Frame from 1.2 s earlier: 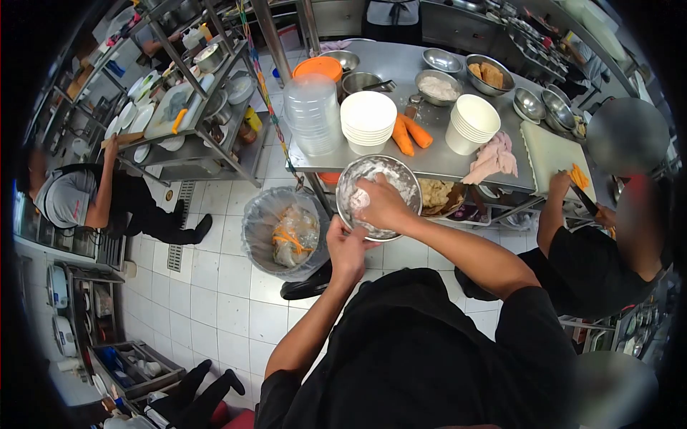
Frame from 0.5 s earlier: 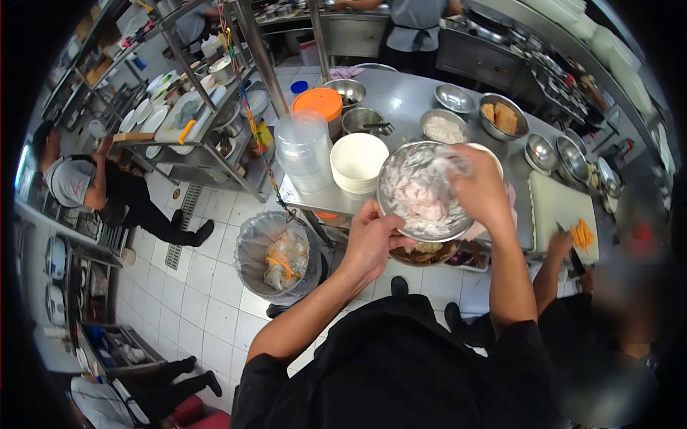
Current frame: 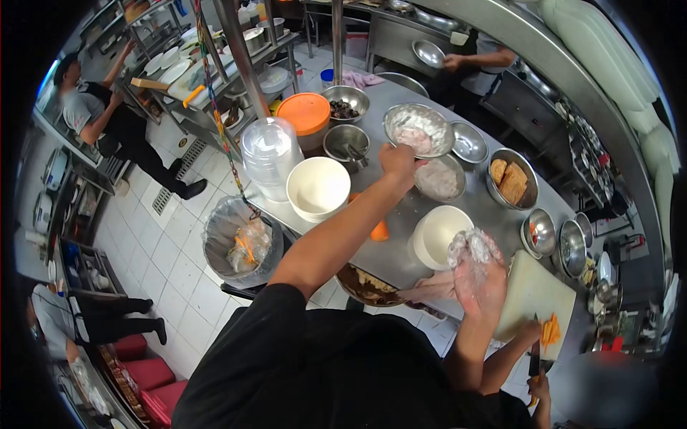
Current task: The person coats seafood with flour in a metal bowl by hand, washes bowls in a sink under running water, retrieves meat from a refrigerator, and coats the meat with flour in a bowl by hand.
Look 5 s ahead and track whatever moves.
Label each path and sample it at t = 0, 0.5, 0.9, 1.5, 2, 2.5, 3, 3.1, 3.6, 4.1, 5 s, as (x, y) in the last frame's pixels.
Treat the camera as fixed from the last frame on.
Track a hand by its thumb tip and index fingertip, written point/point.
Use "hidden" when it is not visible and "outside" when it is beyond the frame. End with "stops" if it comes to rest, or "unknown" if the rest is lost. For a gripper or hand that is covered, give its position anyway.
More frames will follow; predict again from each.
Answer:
metal bowl of flour-coated seafood: (419, 130) (393, 131) (391, 128) (391, 128) hidden hidden hidden hidden hidden hidden hidden
left hand: (413, 147)/(408, 139) (392, 146)/(386, 145) (401, 182)/(401, 183) (263, 291)/(259, 288) (236, 363)/(233, 360) (338, 417)/(337, 413) outside outside outside/(492, 426) (490, 422)/(486, 418) (563, 384)/(562, 381)
right hand: (482, 249)/(478, 229) (495, 245)/(487, 229) (482, 243)/(472, 226) (384, 356)/(375, 336) (348, 408)/(340, 400) outside outside outside outside outside outside

